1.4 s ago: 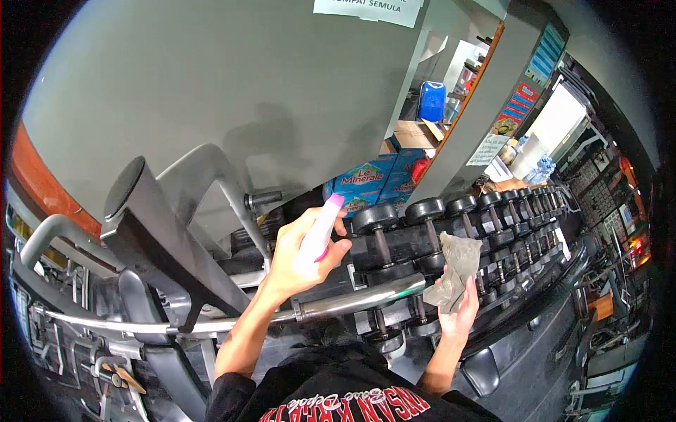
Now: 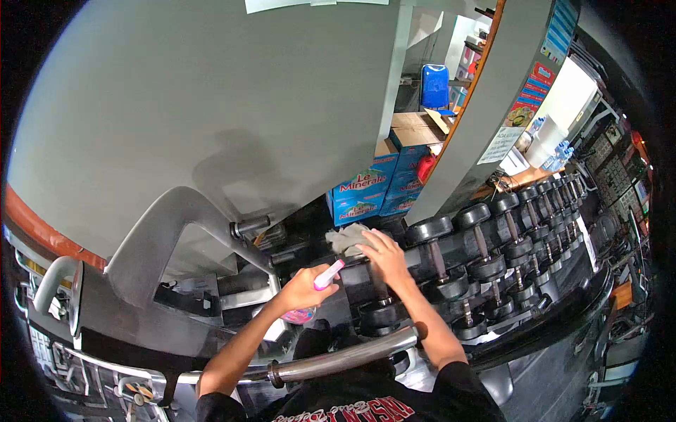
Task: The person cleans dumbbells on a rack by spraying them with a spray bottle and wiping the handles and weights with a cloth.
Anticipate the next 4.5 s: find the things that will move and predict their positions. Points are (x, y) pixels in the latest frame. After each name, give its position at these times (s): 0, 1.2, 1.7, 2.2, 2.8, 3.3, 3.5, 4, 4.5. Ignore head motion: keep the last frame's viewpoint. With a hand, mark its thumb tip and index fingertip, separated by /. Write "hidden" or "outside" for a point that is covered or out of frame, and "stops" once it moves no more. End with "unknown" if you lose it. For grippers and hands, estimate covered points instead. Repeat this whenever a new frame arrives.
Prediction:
spray bottle with white and pink nozzle: (312, 293) (290, 302) stops
grey cleaning cloth: (352, 239) (369, 246) (369, 252) (356, 243) (356, 245) (401, 250) (396, 221) (373, 242) (344, 246)
left hand: (337, 287)/(335, 278) (312, 295)/(310, 287) stops
right hand: (371, 251)/(362, 242) (381, 232)/(381, 213) (383, 248)/(376, 233) (366, 251)/(357, 240) (345, 256)/(340, 253) (403, 231)/(409, 226) (409, 206)/(416, 196) (376, 253)/(375, 228) (350, 256)/(341, 250)

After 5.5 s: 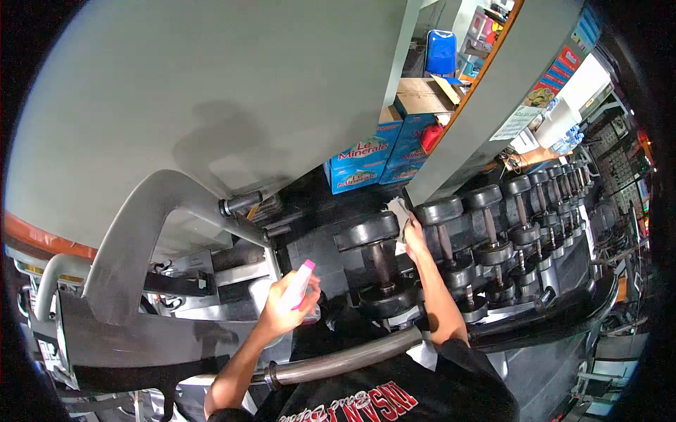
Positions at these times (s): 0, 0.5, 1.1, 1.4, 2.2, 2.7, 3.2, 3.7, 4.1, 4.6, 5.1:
spray bottle with white and pink nozzle: (299, 293) (306, 294) (295, 293) (295, 293) (293, 292) (298, 293) (298, 299) (283, 290) (282, 288) (277, 282) (281, 279)
grey cleaning cloth: (400, 222) (346, 222) (392, 206) (397, 213) (338, 224) (337, 225) (390, 214) (387, 216) (374, 208) (371, 199) (350, 217)
left hand: (317, 291)/(314, 279) (326, 290)/(325, 279) (316, 288)/(313, 277) (314, 288)/(313, 278) (314, 287)/(312, 275) (319, 290)/(317, 281) (319, 292)/(317, 284) (304, 283)/(302, 275) (302, 281)/(301, 275) (297, 276)/(294, 267) (300, 275)/(297, 266)
right hand: (403, 211)/(397, 205) (334, 246)/(335, 238) (394, 202)/(393, 200) (402, 212)/(396, 210) (355, 236)/(343, 223) (337, 247)/(337, 240) (396, 215)/(399, 204) (392, 222)/(395, 210) (379, 201)/(377, 200) (369, 190)/(366, 191) (359, 214)/(352, 213)

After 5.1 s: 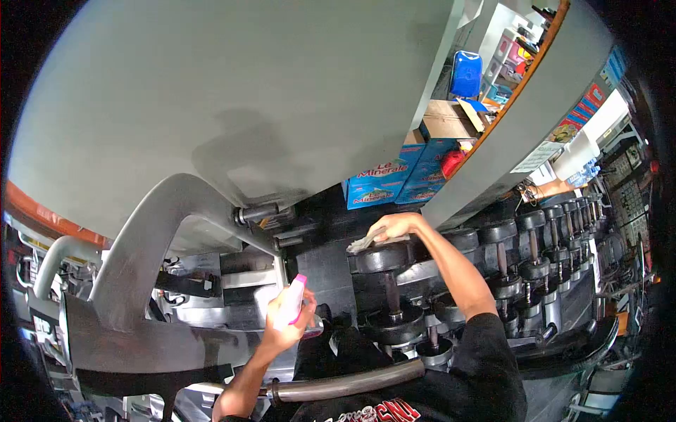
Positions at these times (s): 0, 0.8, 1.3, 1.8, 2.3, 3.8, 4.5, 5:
spray bottle with white and pink nozzle: (295, 305) (294, 304) (294, 305) (301, 310) (309, 314) (304, 318) (316, 329) (319, 329)
grey cleaning cloth: (367, 242) (370, 243) (383, 238) (361, 247) (348, 252) (353, 263) (413, 252) (362, 250)
left hand: (314, 302)/(312, 293) (310, 300)/(309, 292) (313, 302)/(309, 293) (321, 305)/(318, 297) (328, 310)/(326, 302) (324, 314)/(322, 305) (335, 326)/(334, 315) (337, 327)/(337, 318)
right hand: (375, 240)/(369, 238) (373, 244)/(362, 242) (385, 238)/(383, 234) (358, 235)/(351, 229) (348, 245)/(348, 246) (352, 282)/(349, 277) (420, 246)/(425, 237) (362, 270)/(358, 261)

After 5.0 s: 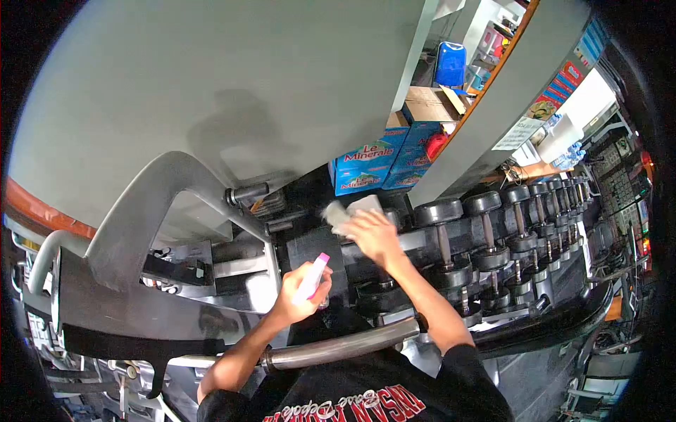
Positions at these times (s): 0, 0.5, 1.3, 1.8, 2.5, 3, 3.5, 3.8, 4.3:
grey cleaning cloth: (350, 214) (337, 236) (399, 252) (395, 242) (355, 251) (419, 232) (359, 262) (355, 251) (396, 244)
right hand: (350, 233)/(347, 225) (342, 249)/(338, 245) (403, 235)/(407, 231) (406, 229)/(400, 225) (363, 239)/(354, 236) (436, 232)/(427, 224) (371, 250)/(358, 250) (362, 244)/(352, 239) (412, 239)/(407, 231)

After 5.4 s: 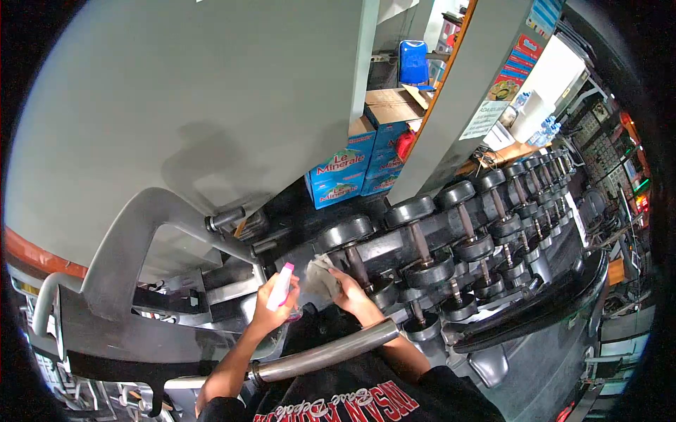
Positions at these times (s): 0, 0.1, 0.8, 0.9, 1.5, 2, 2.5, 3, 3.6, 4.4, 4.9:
grey cleaning cloth: (322, 280) (322, 265) (385, 241) (368, 238) (316, 278) (375, 246) (352, 252) (367, 277) (348, 274) (361, 283) (334, 295)
right hand: (332, 265)/(324, 259) (331, 258)/(325, 253) (390, 234)/(398, 224) (364, 237)/(377, 224) (325, 270)/(315, 270) (390, 241)/(382, 233) (355, 269)/(345, 251) (375, 277)/(353, 264) (357, 287)/(343, 277) (371, 285)/(363, 276) (336, 295)/(337, 287)

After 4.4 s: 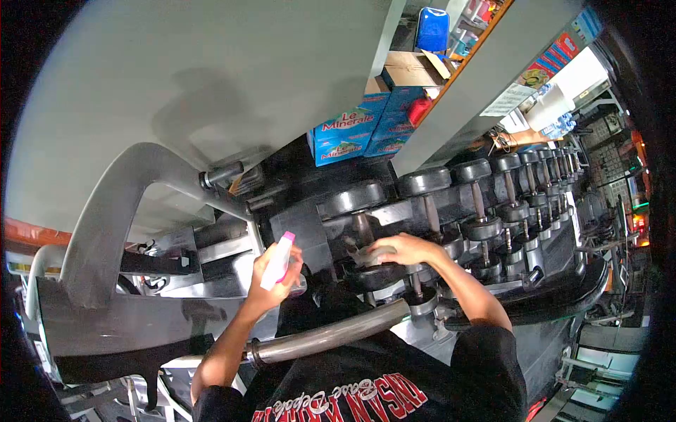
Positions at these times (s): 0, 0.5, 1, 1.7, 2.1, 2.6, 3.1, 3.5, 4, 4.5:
spray bottle with white and pink nozzle: (280, 265) (284, 268) (283, 268) (252, 249) (245, 248) (256, 253) (260, 252) (259, 255) (263, 255) (267, 258)
grey cleaning cloth: (370, 254) (337, 263) (390, 253) (341, 271) (353, 267) (384, 248) (333, 259) (372, 261) (385, 248) (333, 271)
left hand: (300, 261)/(299, 250) (302, 264)/(300, 254) (302, 266)/(300, 255) (272, 242)/(269, 233) (262, 237)/(259, 232) (276, 246)/(273, 238) (280, 246)/(276, 237) (278, 249)/(276, 239) (281, 252)/(280, 241) (284, 253)/(283, 243)
right hand: (381, 259)/(372, 247) (339, 264)/(340, 256) (394, 254)/(389, 247) (351, 270)/(348, 265) (361, 269)/(355, 262) (380, 250)/(380, 242) (340, 257)/(339, 256) (385, 261)/(379, 255) (384, 253)/(381, 245) (336, 265)/(337, 260)

